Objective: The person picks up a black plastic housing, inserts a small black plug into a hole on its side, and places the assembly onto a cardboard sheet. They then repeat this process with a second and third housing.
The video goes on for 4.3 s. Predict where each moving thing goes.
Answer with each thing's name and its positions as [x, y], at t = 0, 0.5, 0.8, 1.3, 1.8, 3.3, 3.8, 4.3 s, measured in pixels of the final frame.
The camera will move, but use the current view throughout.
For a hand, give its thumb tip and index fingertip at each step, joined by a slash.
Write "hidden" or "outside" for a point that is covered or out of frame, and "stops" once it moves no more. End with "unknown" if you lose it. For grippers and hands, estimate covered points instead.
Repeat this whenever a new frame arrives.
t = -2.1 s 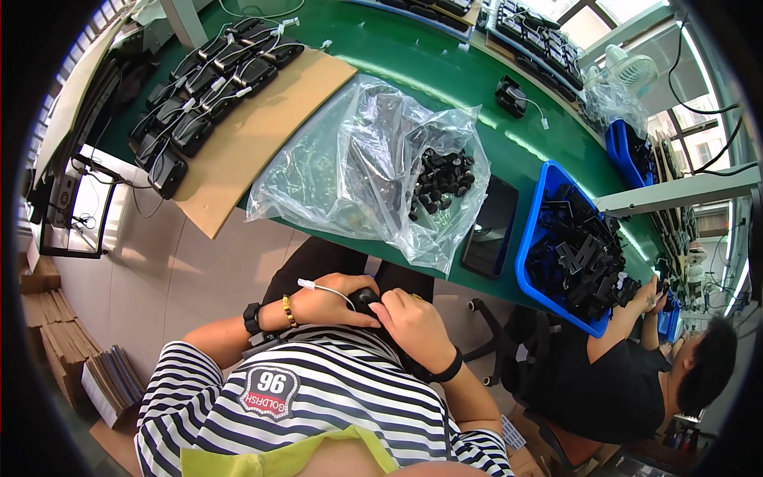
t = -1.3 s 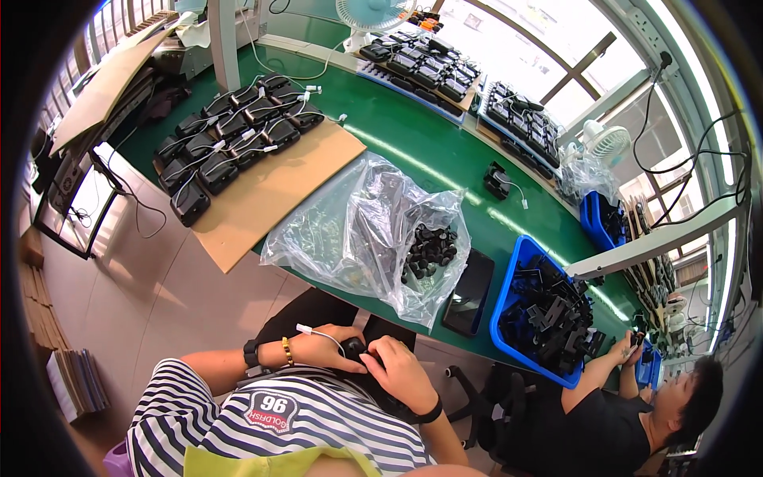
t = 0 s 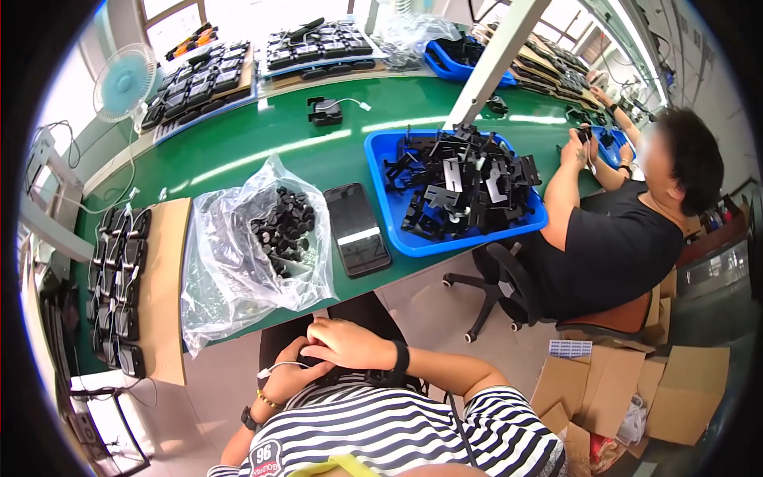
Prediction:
right hand: [309, 354]/[317, 343] [319, 355]/[318, 344] [315, 355]/[316, 342] [317, 352]/[316, 339] [323, 354]/[319, 341] stops

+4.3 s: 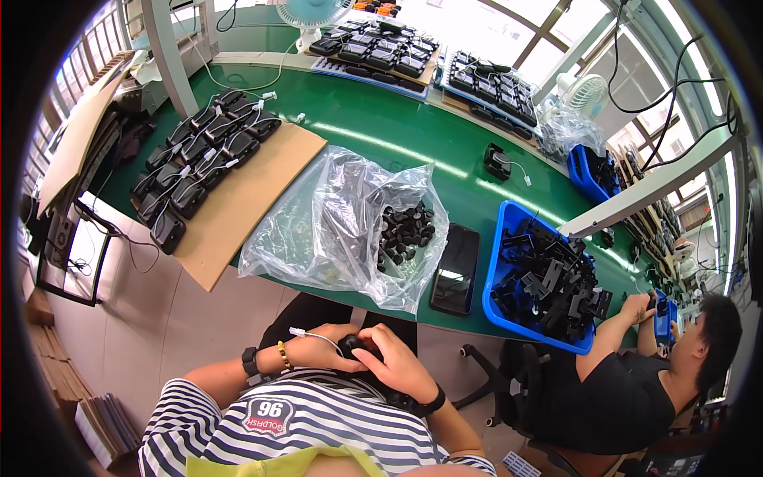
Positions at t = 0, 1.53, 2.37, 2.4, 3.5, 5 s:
left hand: [362, 368]/[359, 344] [359, 366]/[356, 343] [363, 369]/[358, 344] [363, 370]/[359, 344] [351, 356]/[376, 325] [348, 356]/[358, 340]
right hand: [358, 353]/[361, 337] [357, 355]/[360, 338] [358, 353]/[361, 341] [358, 354]/[362, 341] [371, 360]/[381, 340] [402, 365]/[395, 367]

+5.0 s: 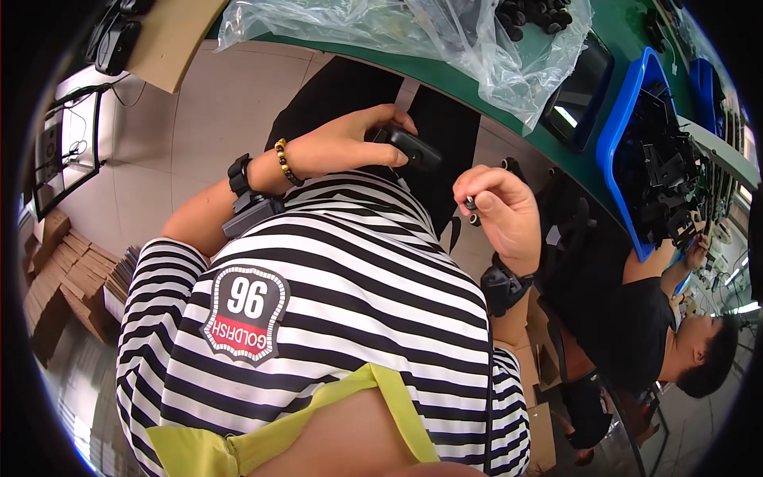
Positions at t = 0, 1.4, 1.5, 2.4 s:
small black plug: [471, 204] [419, 163] [418, 165] hidden
left hand: [399, 159]/[412, 133] [406, 167]/[411, 148] stops
right hand: [484, 195]/[470, 193] [425, 178]/[425, 162] [425, 179]/[425, 165] [405, 165]/[424, 169]

